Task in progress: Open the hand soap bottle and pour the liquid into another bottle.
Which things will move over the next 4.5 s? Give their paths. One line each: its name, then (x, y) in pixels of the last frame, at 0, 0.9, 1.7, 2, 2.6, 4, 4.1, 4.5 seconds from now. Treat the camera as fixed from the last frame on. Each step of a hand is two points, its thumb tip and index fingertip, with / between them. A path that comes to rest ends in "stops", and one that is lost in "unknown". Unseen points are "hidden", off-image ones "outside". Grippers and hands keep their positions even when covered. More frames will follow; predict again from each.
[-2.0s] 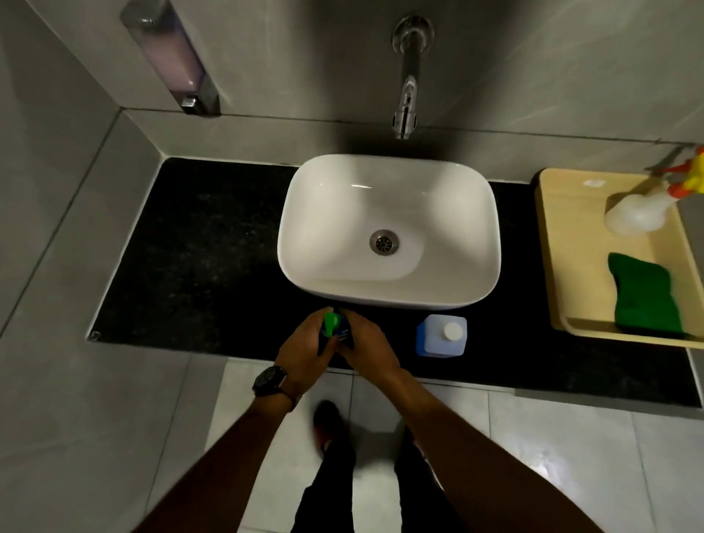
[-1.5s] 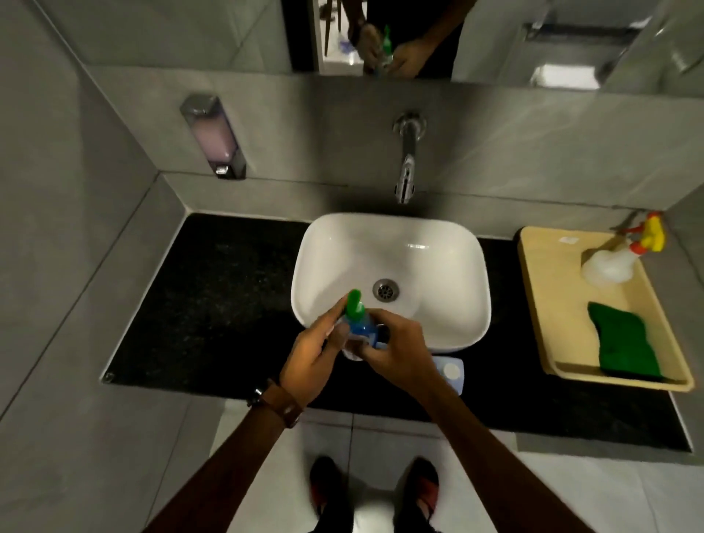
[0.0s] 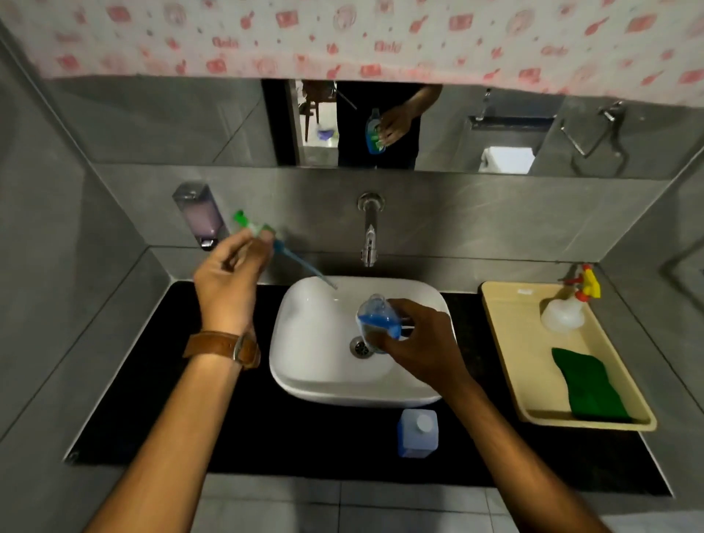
small blue hand soap bottle: (378, 322) (349, 402) stops
green pump with tube: (260, 231) (302, 388) (304, 396) stops
rectangular translucent refill bottle: (418, 433) (418, 433) (418, 433) (439, 398) (508, 326) (536, 271) (527, 297) (481, 381)
white screw cap: (424, 422) (424, 422) (424, 422) (439, 394) (498, 297) (502, 178) (469, 228) (413, 399)
left hand: (264, 240)/(254, 235) (314, 387)/(311, 391) (374, 447)/(377, 449) (408, 419)/(410, 393) (458, 318)/(458, 284) (508, 186)/(494, 160) (476, 232)/(465, 211) (418, 399)/(414, 391)
right hand: (369, 336)/(380, 306) (342, 421)/(347, 395) (422, 450)/(428, 433) (425, 422)/(441, 386) (463, 346)/(481, 302) (486, 287)/(513, 241) (482, 316)/(506, 268) (456, 407)/(468, 366)

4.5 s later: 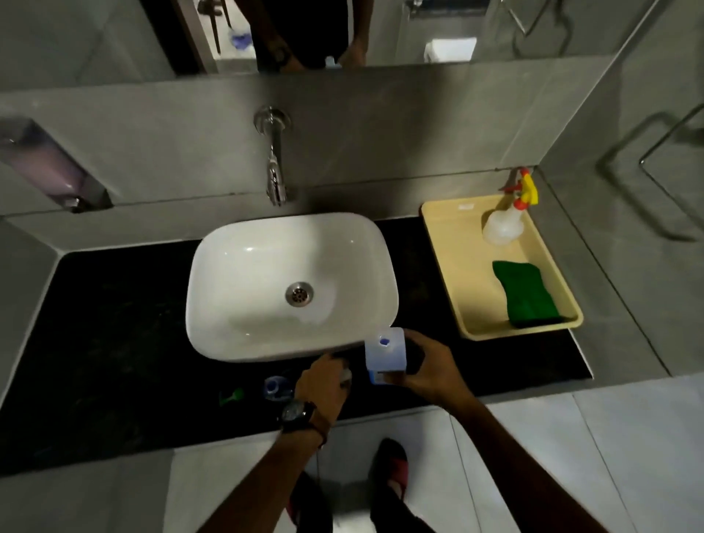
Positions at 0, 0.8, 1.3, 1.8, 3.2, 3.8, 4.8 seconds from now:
small blue hand soap bottle: (277, 388) (277, 388) (278, 392) (282, 373) (284, 271) stops
rectangular translucent refill bottle: (386, 356) (384, 368) (384, 368) (370, 348) (351, 179) (355, 172) (358, 168)
left hand: (349, 375)/(345, 368) (342, 388)/(345, 375) (286, 417)/(267, 381) (291, 383)/(276, 358) (281, 277)/(265, 224) stops
right hand: (379, 379)/(388, 333) (386, 395)/(397, 345) (379, 390)/(387, 354) (359, 374)/(377, 333) (346, 219)/(356, 141) (353, 215)/(358, 135) (358, 206)/(361, 126)

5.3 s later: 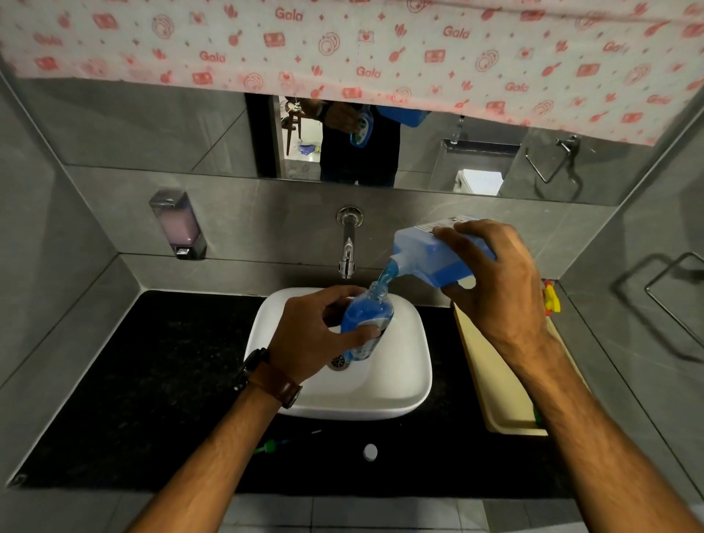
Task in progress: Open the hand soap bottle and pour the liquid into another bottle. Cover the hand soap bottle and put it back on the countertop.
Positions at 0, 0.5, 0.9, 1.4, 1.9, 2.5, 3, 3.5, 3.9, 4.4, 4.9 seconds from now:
small blue hand soap bottle: (367, 322) (367, 323) (369, 324) (369, 324) (357, 351) (326, 440) (330, 442) (332, 443) (334, 446) (344, 410) (358, 383)
green pump with tube: (268, 446) (268, 446) (268, 446) (268, 446) (268, 446) (268, 446) (268, 446) (276, 437) (274, 444) (272, 383) (308, 363)
rectangular translucent refill bottle: (437, 254) (437, 255) (437, 255) (435, 257) (421, 334) (413, 434) (410, 438) (418, 436) stops
left hand: (373, 326)/(363, 287) (374, 325)/(365, 285) (376, 327)/(367, 287) (376, 327)/(366, 290) (363, 360)/(356, 327) (330, 452)/(324, 423) (333, 456)/(329, 427) (281, 452)/(280, 429) (280, 456)/(281, 441) (290, 401)/(288, 378) (322, 382)/(322, 360)
right hand: (434, 280)/(446, 231) (435, 279)/(448, 230) (437, 283)/(448, 232) (435, 285)/(445, 233) (414, 359)/(431, 319) (403, 454)/(417, 416) (407, 461)/(418, 420) (368, 504)/(371, 485) (324, 461)/(333, 432) (332, 426)/(345, 397) (346, 398)/(359, 369)

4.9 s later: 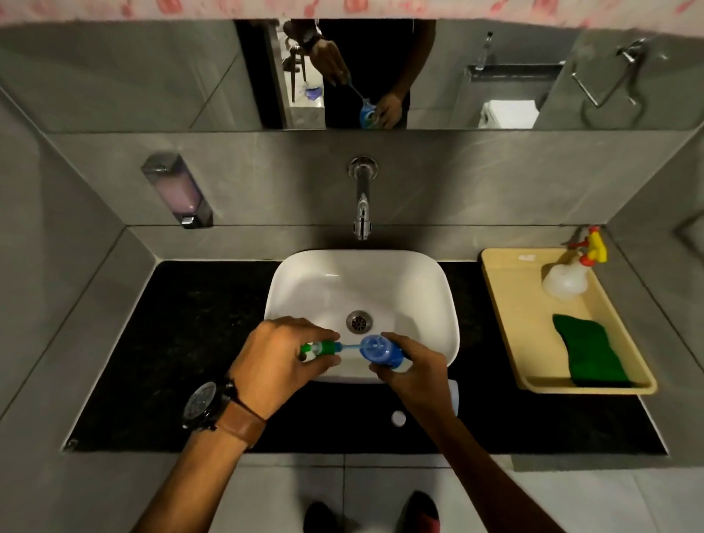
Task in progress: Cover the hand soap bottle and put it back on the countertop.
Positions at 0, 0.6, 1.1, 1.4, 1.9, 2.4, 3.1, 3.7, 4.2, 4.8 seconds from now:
small blue hand soap bottle: (381, 352) (372, 344) (369, 345) (367, 345) (362, 345) (345, 349) (334, 346) (300, 353) (298, 355) (255, 376)
green pump with tube: (322, 348) (373, 316) (370, 316) (367, 329) (358, 321) (342, 331) (321, 324) (278, 330) (272, 332) (234, 362)
left hand: (341, 361)/(339, 336) (355, 324)/(340, 306) (365, 328)/(360, 300) (374, 342)/(374, 312) (362, 342)/(357, 311) (349, 345)/(339, 315) (334, 336)/(326, 314) (292, 344)/(290, 317) (277, 337)/(267, 311) (249, 390)/(236, 359)
right hand: (369, 369)/(381, 338) (356, 360)/(373, 323) (353, 362)/(373, 324) (352, 362)/(371, 326) (347, 361)/(363, 324) (331, 368)/(346, 329) (318, 364)/(333, 329) (283, 372)/(286, 340) (281, 372)/(291, 338) (239, 391)/(263, 364)

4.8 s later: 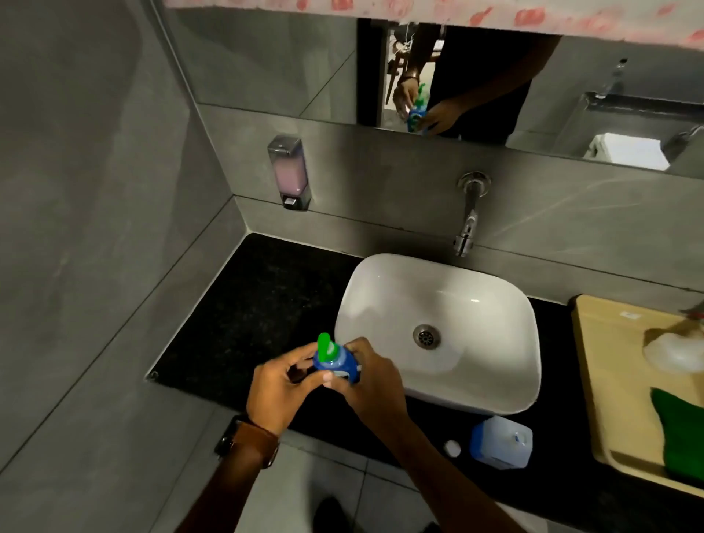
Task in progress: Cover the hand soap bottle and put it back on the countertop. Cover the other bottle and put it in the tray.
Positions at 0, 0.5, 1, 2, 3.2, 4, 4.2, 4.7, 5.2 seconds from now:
small blue hand soap bottle: (336, 365) (307, 341) (313, 329) stops
green pump with tube: (327, 347) (297, 329) (310, 315) stops
rectangular translucent refill bottle: (503, 443) (503, 443) (503, 443) (503, 443) (494, 442) (534, 340) (559, 316) (565, 299) (562, 293)
white screw cap: (452, 448) (452, 448) (452, 448) (452, 448) (454, 451) (599, 298) (627, 258) (645, 228) (641, 219)
left hand: (332, 377)/(322, 344) (299, 345)/(298, 327) (308, 334)/(307, 316) (307, 364)/(307, 352) (464, 458)/(461, 443) (604, 319)/(609, 293) (613, 276)/(628, 249) (647, 239)/(646, 193) (650, 238)/(631, 184)
right hand: (319, 375)/(343, 355) (304, 349)/(317, 327) (309, 341)/(329, 320) (334, 376)/(336, 369) (495, 459)/(517, 427) (542, 366)/(573, 303) (569, 341)/(616, 277) (580, 320)/(636, 253) (581, 313)/(628, 244)

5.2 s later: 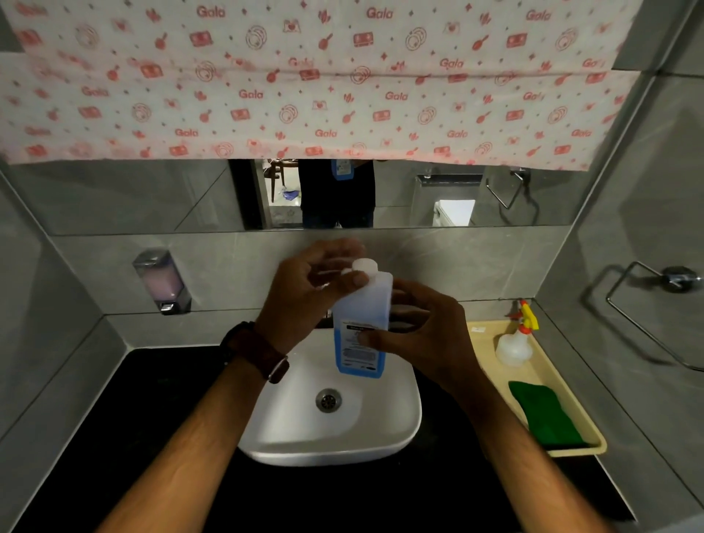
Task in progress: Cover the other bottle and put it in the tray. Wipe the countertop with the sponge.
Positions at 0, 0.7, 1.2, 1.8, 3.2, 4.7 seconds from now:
rectangular translucent refill bottle: (362, 324) (376, 431) (377, 478) (436, 468) (465, 324) (463, 330)
white screw cap: (365, 267) (378, 403) (377, 468) (443, 450) (468, 310) (469, 310)
green sponge: (546, 415) (546, 415) (546, 415) (546, 415) (546, 415) (493, 428)
left hand: (365, 277)/(356, 248) (374, 444)/(368, 395) (374, 500)/(367, 456) (420, 480)/(416, 447) (456, 332)/(452, 324) (460, 451)/(441, 423)
right hand: (364, 335)/(382, 282) (373, 450)/(384, 399) (377, 506)/(388, 457) (440, 487)/(441, 463) (471, 334)/(472, 326) (501, 431)/(498, 408)

